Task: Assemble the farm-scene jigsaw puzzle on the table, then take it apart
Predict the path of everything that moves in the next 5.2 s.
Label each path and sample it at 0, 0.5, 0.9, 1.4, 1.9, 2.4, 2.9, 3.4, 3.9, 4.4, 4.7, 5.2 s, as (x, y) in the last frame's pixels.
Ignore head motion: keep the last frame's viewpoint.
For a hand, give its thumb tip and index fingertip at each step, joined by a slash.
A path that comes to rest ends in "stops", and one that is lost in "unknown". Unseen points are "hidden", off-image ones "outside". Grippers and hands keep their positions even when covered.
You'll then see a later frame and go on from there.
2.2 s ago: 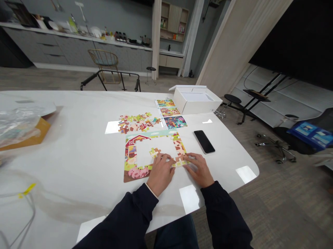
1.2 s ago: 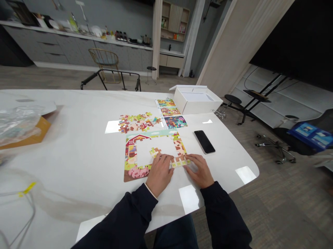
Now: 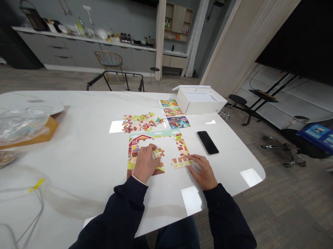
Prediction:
green and brown fence puzzle piece: (158, 153) (167, 163) (168, 164) (172, 161) (177, 163) (172, 171) (169, 166) (169, 165) (169, 166) (169, 166) (167, 165) (165, 166)
left hand: (157, 157)/(157, 151) (165, 167)/(168, 161) (166, 169)/(169, 162) (170, 168)/(172, 155) (169, 170)/(173, 157) (173, 176)/(173, 169) (168, 172)/(170, 166) (169, 171)/(171, 165) (167, 171)/(170, 168) (165, 170)/(170, 163) (161, 172)/(167, 161) (159, 171)/(162, 165)
right hand: (189, 166)/(188, 157) (189, 166)/(187, 157) (189, 166)/(188, 156) (177, 159)/(177, 157) (182, 158)/(178, 156) (175, 162)/(175, 158) (179, 163)/(176, 159) (178, 163)/(175, 159) (178, 163)/(175, 159) (178, 163)/(175, 159) (174, 166)/(172, 158) (170, 170)/(167, 163)

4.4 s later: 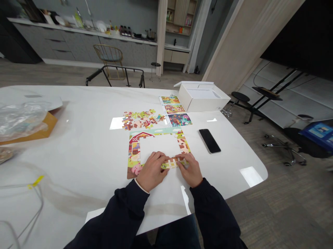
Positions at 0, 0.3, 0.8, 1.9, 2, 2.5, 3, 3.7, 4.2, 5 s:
green and brown fence puzzle piece: (170, 164) (168, 164) (166, 165) (163, 165) stops
red and purple barn stall puzzle piece: hidden hidden hidden hidden hidden hidden hidden (119, 123) (119, 127) (151, 148)
left hand: (166, 169)/(171, 162) (162, 171)/(168, 160) (159, 169)/(163, 164) (136, 147)/(137, 146) (130, 145)/(130, 145) (127, 142)/(127, 143) (126, 141)/(127, 143) (124, 130)/(121, 122) (124, 130)/(116, 125) (152, 155)/(151, 147)
right hand: (179, 161)/(176, 157) (175, 164)/(173, 157) (171, 168)/(168, 162) (187, 148)/(184, 146) (185, 138)/(182, 137) (175, 131)/(174, 133) (169, 136)/(170, 137) (165, 140)/(166, 139) (165, 138)/(166, 138) (153, 145)/(158, 146)

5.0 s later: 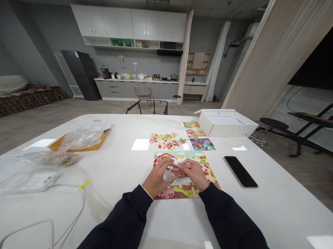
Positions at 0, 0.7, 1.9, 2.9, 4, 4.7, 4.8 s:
red and purple barn stall puzzle piece: (175, 168) (166, 165) (168, 169) stops
red, blue and yellow barn puzzle piece: hidden hidden hidden hidden (151, 141) (169, 163) (170, 162)
left hand: (176, 176)/(175, 168) (164, 168)/(164, 157) (164, 175)/(167, 161) (162, 174)/(163, 171) (153, 144)/(151, 139) (170, 169)/(166, 160) (170, 170)/(168, 159)
right hand: (178, 165)/(182, 167) (177, 165)/(178, 164) (173, 173)/(172, 169) (170, 174)/(170, 168) (169, 169)/(170, 162) (173, 159)/(173, 156) (174, 158)/(174, 158)

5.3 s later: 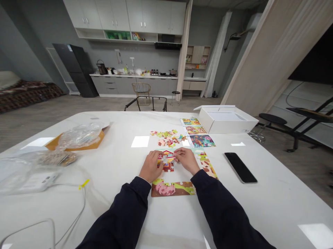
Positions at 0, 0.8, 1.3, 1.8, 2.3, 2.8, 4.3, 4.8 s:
peach and brown puzzle piece: hidden hidden hidden (154, 143) (159, 141) (185, 152) (195, 168) (204, 172)
left hand: (160, 162)/(164, 156) (162, 164)/(167, 163) (161, 164)/(168, 163) (152, 147)/(154, 143) (160, 145)/(159, 140) (180, 157)/(179, 148) (191, 171)/(194, 167) (199, 180)/(205, 179)
right hand: (173, 154)/(174, 154) (168, 154)/(170, 154) (170, 157)/(170, 154) (182, 158)/(183, 160) (181, 159)/(182, 161) (191, 149)/(189, 155) (205, 154)/(204, 156) (205, 170)/(206, 167)

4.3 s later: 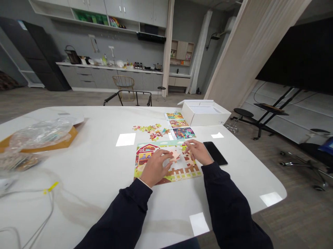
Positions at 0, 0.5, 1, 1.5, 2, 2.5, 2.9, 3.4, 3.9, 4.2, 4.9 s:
peach and brown puzzle piece: (175, 157) (184, 161) (184, 162) (184, 163) (184, 163) (182, 163) (182, 163) (182, 163) (182, 163) (182, 163) hidden
red puzzle piece with white barn window: (154, 136) (154, 136) (154, 136) (154, 136) (154, 136) (154, 136) (154, 136) (153, 136) (151, 134) (154, 140) (154, 150)
left hand: (172, 161)/(174, 157) (180, 168)/(185, 167) (179, 169)/(185, 169) (182, 169)/(185, 170) (182, 171)/(186, 171) (179, 164)/(180, 161) (150, 141)/(151, 138) (153, 139)/(154, 138) (152, 135)/(152, 129) (152, 138)/(151, 137) (151, 148)/(148, 147)
right hand: (184, 144)/(185, 147) (186, 159)/(187, 157) (186, 159)/(187, 157) (187, 160)/(187, 157) (186, 163)/(187, 156) (184, 152)/(186, 152) (175, 151)/(177, 154) (176, 151)/(178, 153) (177, 151)/(178, 152) (177, 150)/(176, 148) (159, 153)/(158, 143)

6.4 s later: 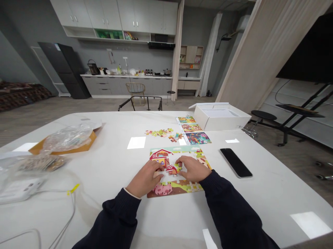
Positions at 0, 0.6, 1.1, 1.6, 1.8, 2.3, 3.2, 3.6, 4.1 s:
red puzzle piece with white barn window: (171, 168) (174, 164) (172, 164) (172, 164) (174, 161) (172, 157) stops
left hand: (160, 175)/(164, 172) (161, 175)/(165, 173) (162, 175)/(165, 172) (163, 174)/(166, 171) (163, 174)/(166, 172) (164, 173)/(167, 172) (169, 168)/(170, 160) (170, 167)/(170, 158) (163, 156)/(163, 155)
right hand: (180, 172)/(176, 165) (183, 166)/(179, 159) (181, 167)/(177, 160) (181, 167)/(177, 160) (183, 163)/(178, 156) (179, 159)/(176, 153) stops

